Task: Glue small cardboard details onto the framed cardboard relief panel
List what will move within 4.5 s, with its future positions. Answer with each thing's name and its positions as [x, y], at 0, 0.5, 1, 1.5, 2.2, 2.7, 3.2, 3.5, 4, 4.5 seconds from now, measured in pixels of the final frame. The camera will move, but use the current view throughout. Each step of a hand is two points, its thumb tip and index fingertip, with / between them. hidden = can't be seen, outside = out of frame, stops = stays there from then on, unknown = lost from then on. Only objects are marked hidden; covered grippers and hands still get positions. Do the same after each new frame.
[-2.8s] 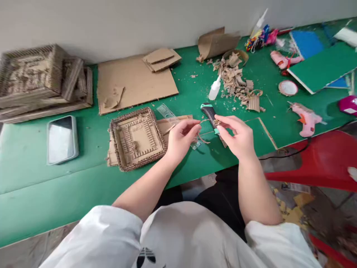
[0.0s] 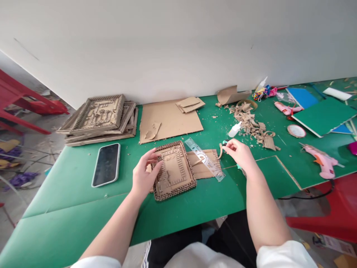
white squeeze glue bottle: [234, 130] [234, 130] [233, 130] [191, 138] [183, 149] [181, 151] [181, 152] [183, 149] [184, 148] [192, 143]
small rolled cardboard rosette: hidden hidden hidden hidden [165, 167] [166, 167] [166, 167] [173, 171] [173, 172] hidden
left hand: [161, 162]/[155, 150] [161, 163]/[159, 151] [163, 164]/[164, 157] [163, 165]/[162, 154] [159, 166]/[166, 162] [164, 167]/[167, 165] [164, 168]/[167, 166] [170, 171]/[173, 170] [170, 172]/[174, 170] [172, 173]/[174, 169]
right hand: [222, 147]/[227, 151] [235, 134]/[243, 129] [228, 131]/[233, 130] [188, 144]/[190, 133] [181, 153]/[184, 146] [179, 156]/[182, 149] [180, 156]/[182, 148] [182, 154]/[185, 146] [184, 152]/[186, 145] [193, 143]/[195, 138]

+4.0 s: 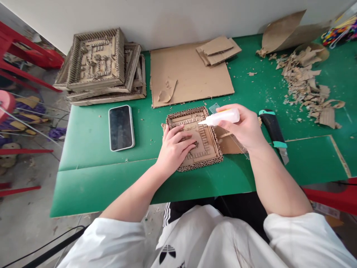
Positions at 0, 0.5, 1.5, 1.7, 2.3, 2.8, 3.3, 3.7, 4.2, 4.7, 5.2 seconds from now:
white squeeze glue bottle: [222, 118] [235, 110] [243, 97] [248, 94] [266, 93] [259, 117] [237, 112] [252, 118] stops
small rolled cardboard rosette: [196, 144] hidden hidden hidden hidden hidden hidden hidden [208, 131] stops
thin cardboard stick: [224, 136] [224, 136] [224, 136] [224, 136] [233, 129] [213, 136] [215, 133] [215, 138] hidden hidden hidden
left hand: [193, 143]/[196, 141] [194, 145]/[196, 140] [201, 145]/[203, 136] [210, 138]/[211, 131] [235, 120]/[227, 124] [208, 139]/[205, 139] [210, 140]/[208, 136] [211, 139]/[210, 139] [211, 136]/[211, 130] [211, 134]/[210, 129] [212, 134]/[213, 130]
right hand: [216, 123]/[217, 112] [231, 111]/[230, 104] [237, 104]/[249, 98] [242, 99]/[253, 96] [269, 85]/[267, 88] [239, 110]/[246, 109] [222, 115]/[227, 106] [219, 122]/[214, 116] [211, 132]/[208, 123] [215, 130]/[211, 128] [214, 130]/[212, 129]

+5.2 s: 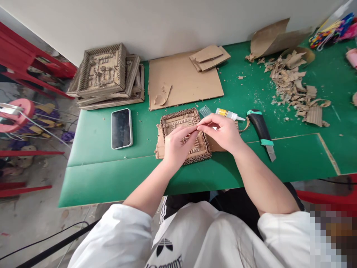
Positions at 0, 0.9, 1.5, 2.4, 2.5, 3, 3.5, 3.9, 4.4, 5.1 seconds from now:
white squeeze glue bottle: [228, 115] [228, 115] [228, 115] [228, 115] [228, 115] [228, 115] [228, 115] [220, 113] [193, 131] [176, 132]
small rolled cardboard rosette: [196, 128] [195, 128] [194, 129] [185, 140] [185, 140] [185, 140] [185, 140] [185, 140] [185, 140] [184, 136]
thin cardboard stick: hidden hidden hidden [161, 124] [151, 132] [151, 140] stops
left hand: [197, 132]/[199, 129] [194, 131]/[194, 129] [191, 131]/[193, 130] [160, 125]/[163, 123] [152, 133]/[154, 128] [191, 133]/[195, 129] [181, 128]/[184, 131] [171, 126]/[178, 122] [173, 135]/[172, 133] [176, 137]/[180, 130]
right hand: [198, 128]/[196, 127] [197, 129]/[195, 129] [198, 130]/[194, 130] [204, 119]/[202, 117] [203, 118]/[198, 111] [193, 132]/[192, 132] [212, 115]/[210, 112] [218, 117]/[217, 107] [196, 132]/[203, 124] [183, 128]/[186, 127]

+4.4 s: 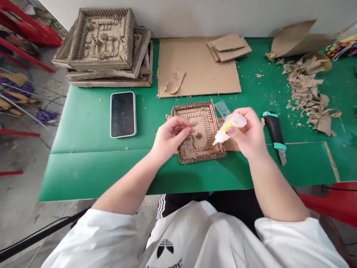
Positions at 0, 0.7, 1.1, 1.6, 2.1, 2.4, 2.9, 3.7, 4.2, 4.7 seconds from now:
white squeeze glue bottle: [230, 128] [219, 127] [217, 127] [220, 127] [246, 111] [227, 115] [215, 118] [227, 126] [211, 132] [209, 133]
left hand: [191, 129]/[189, 127] [195, 132]/[200, 125] [196, 133]/[199, 125] [197, 133]/[200, 125] [195, 132]/[198, 125] [195, 131]/[199, 125] [195, 131]/[198, 125] [196, 132]/[199, 125] [197, 134]/[200, 126] [196, 135]/[200, 126]
right hand: [225, 129]/[231, 120] [223, 123]/[215, 122] [221, 125]/[216, 123] [221, 122]/[217, 122] [242, 100]/[250, 93] [222, 112]/[227, 111] [212, 115]/[217, 108] [247, 116]/[223, 121] [222, 129]/[211, 126] [218, 129]/[209, 127]

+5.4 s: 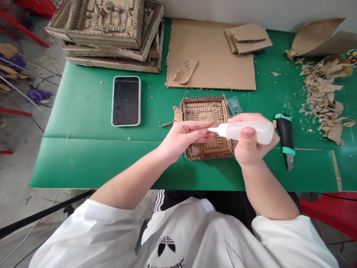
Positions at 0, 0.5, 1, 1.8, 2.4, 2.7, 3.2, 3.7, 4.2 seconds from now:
white squeeze glue bottle: [245, 132] [247, 132] [251, 132] [268, 128] [275, 131] [271, 136] [295, 118] [278, 90] [266, 96]
right hand: [242, 127]/[229, 124] [246, 128]/[231, 126] [255, 127]/[235, 126] [267, 123]/[246, 121] [263, 127]/[247, 124] [259, 132]/[241, 127] [287, 106]/[273, 104] [263, 97]/[277, 87] [251, 103]/[262, 90]

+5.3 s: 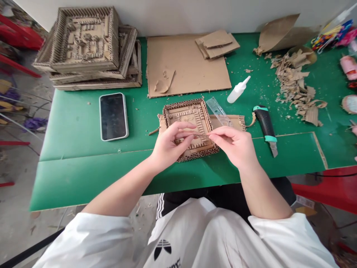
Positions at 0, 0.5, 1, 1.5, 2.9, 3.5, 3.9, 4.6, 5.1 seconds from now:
left hand: [193, 138]/[194, 128] [192, 132]/[198, 127] [191, 128]/[194, 126] [193, 137]/[197, 136] [195, 141]/[201, 139] [195, 141]/[201, 139] [195, 140]/[201, 139] [195, 143]/[201, 141] [187, 128]/[191, 124]
right hand: [209, 136]/[206, 136] [216, 131]/[214, 132] [204, 140]/[202, 139] [203, 141]/[200, 141] [205, 144]/[199, 144] [208, 142]/[199, 142] [205, 141]/[199, 143] [233, 128]/[220, 123] [231, 99]/[246, 83]

